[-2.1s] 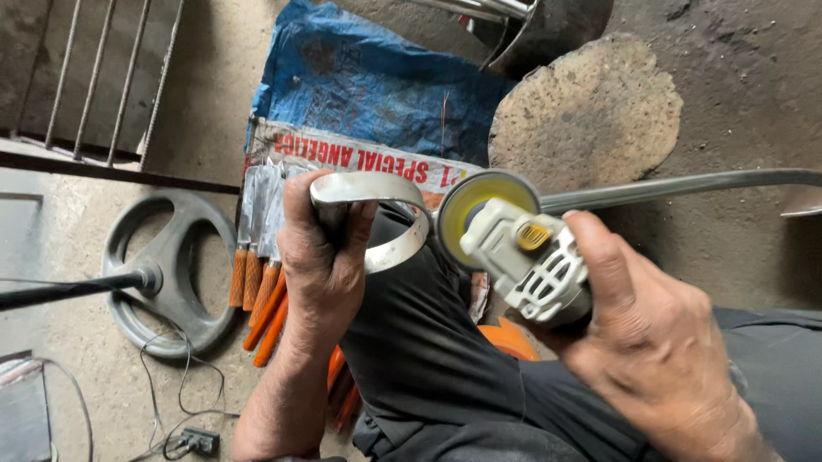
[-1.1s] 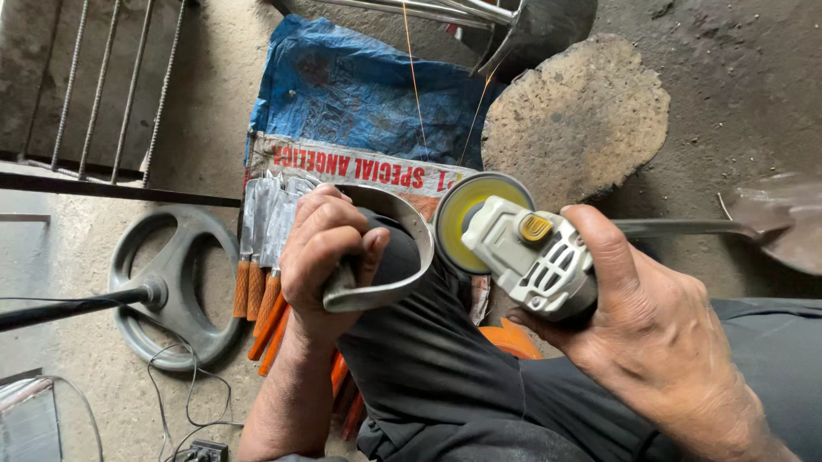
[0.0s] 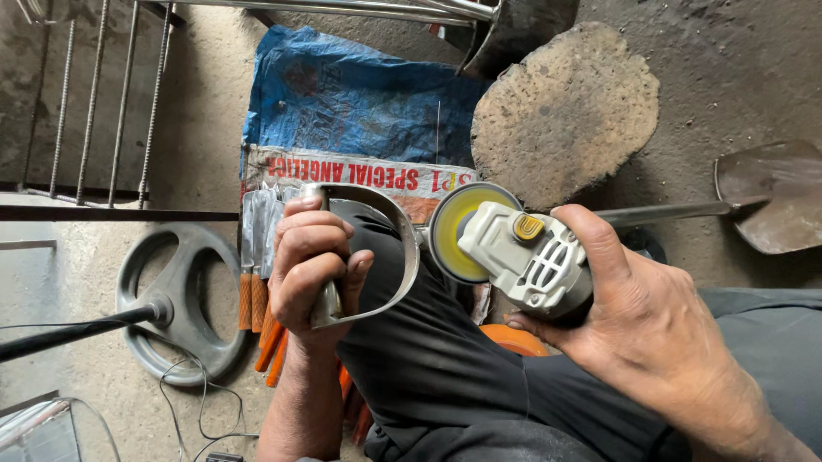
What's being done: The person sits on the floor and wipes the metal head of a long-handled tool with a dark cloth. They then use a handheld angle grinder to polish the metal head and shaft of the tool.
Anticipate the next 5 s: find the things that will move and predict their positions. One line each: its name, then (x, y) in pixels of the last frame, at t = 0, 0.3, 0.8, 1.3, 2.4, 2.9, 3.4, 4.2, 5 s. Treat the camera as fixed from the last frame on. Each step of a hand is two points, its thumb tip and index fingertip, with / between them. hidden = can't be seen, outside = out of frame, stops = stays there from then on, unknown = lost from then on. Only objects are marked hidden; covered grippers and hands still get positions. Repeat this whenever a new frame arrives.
steel shovel with D-shaped handle: (616, 218) (441, 238) (435, 235) (521, 196) (475, 204) (482, 171) (453, 187) (466, 98) (518, 126)
angle grinder with yellow disc: (524, 257) (544, 239) (533, 237) (689, 180) (784, 204) (811, 214) (809, 206) outside outside
left hand: (377, 251)/(344, 266) (378, 252)/(345, 266) (364, 254)/(323, 255) (352, 187)/(389, 167) (350, 163)/(372, 173) (384, 90)/(400, 140) (369, 37)/(425, 1) outside unknown
right hand: (518, 320)/(565, 209) (532, 308)/(579, 200) (530, 306)/(572, 196) (631, 246)/(754, 138) (706, 252)/outside (723, 261)/outside (727, 255)/outside (757, 192)/outside outside

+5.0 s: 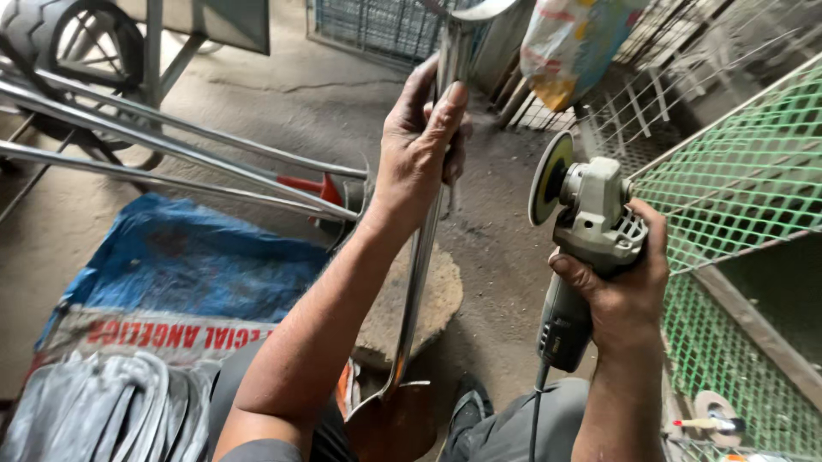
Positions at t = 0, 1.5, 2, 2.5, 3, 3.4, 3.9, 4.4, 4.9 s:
steel shovel with D-shaped handle: (428, 225) (510, 213) (504, 229) (523, 229) (560, 211) (553, 245) (469, 224) (376, 197) (403, 229)
angle grinder with yellow disc: (591, 231) (665, 209) (724, 247) (720, 245) (801, 239) (748, 218) (746, 265) (655, 267) (575, 267)
left hand: (457, 90)/(459, 51) (544, 142)/(559, 103) (552, 78)/(571, 122) (565, 109)/(608, 131) (573, 184)/(600, 197) (582, 202)/(607, 194) (503, 133)/(507, 137) (414, 178)/(403, 204) (433, 235)/(421, 249)
right hand: (553, 262)/(612, 198) (588, 244)/(708, 190) (657, 261)/(767, 226) (641, 274)/(769, 229) (694, 276)/outside (661, 263)/(810, 195) (665, 296)/(798, 265) (593, 293)/(703, 261) (522, 299)/(604, 255)

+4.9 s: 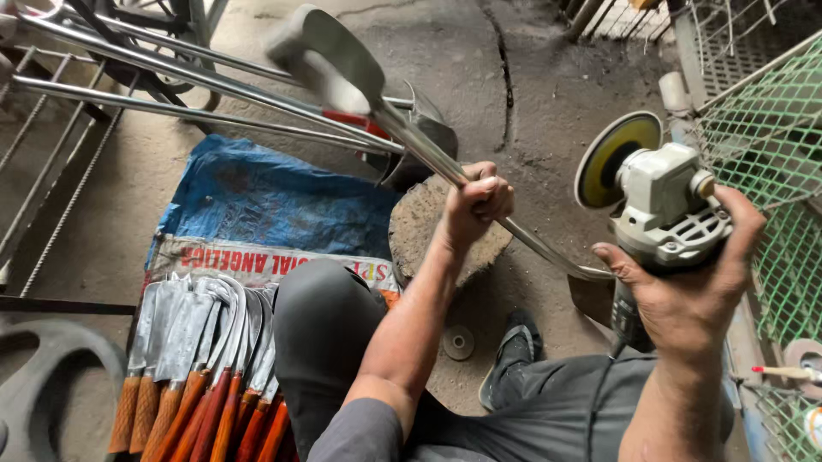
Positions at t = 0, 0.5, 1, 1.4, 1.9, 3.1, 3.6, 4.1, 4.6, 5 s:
steel shovel with D-shaped handle: (456, 176) (458, 218) (455, 232) (456, 227) (456, 205) (436, 172) (423, 169) (430, 184) (429, 212) (440, 218)
angle grinder with yellow disc: (661, 216) (644, 220) (576, 185) (527, 150) (521, 145) (505, 162) (491, 170) (526, 163) (538, 168) (537, 171)
left hand: (489, 182)/(474, 197) (438, 164)/(428, 185) (418, 179)/(419, 197) (439, 193)/(437, 204) (399, 172)/(399, 156) (394, 162)/(389, 153) (397, 166)/(384, 149) (367, 166)/(379, 152) (376, 181)/(378, 170) (376, 178)/(380, 173)
right hand: (593, 252)/(701, 202) (584, 246)/(682, 205) (530, 228)/(608, 163) (501, 191)/(550, 129) (503, 193)/(539, 121) (493, 206)/(523, 137) (480, 212)/(509, 144) (506, 201)/(541, 139) (518, 205)/(555, 142) (518, 213)/(553, 147)

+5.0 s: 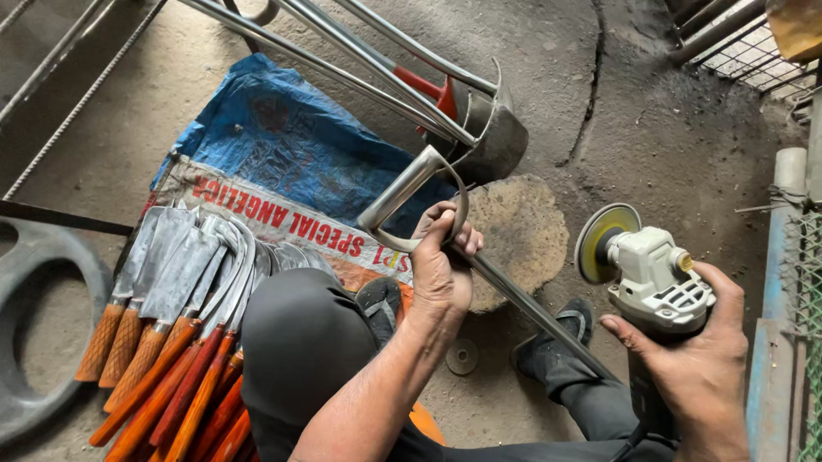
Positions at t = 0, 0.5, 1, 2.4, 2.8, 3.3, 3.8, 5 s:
steel shovel with D-shaped handle: (507, 289) (531, 309) (509, 273) (499, 247) (498, 247) (499, 253) (502, 253) (527, 284)
angle grinder with yellow disc: (655, 285) (691, 299) (680, 290) (529, 259) (529, 256) (586, 255) (566, 266) (697, 339)
left hand: (448, 211)/(455, 206) (498, 228)/(514, 216) (474, 217)/(503, 209) (455, 218)/(483, 202) (486, 222)/(481, 205) (512, 234)/(477, 210) (521, 238)/(484, 211) (489, 215)/(484, 220)
right hand: (608, 324)/(691, 266) (633, 330)/(725, 271) (670, 357)/(717, 249) (588, 312)/(544, 218) (567, 313)/(538, 201) (619, 312)/(602, 200) (604, 318)/(576, 214) (652, 355)/(727, 317)

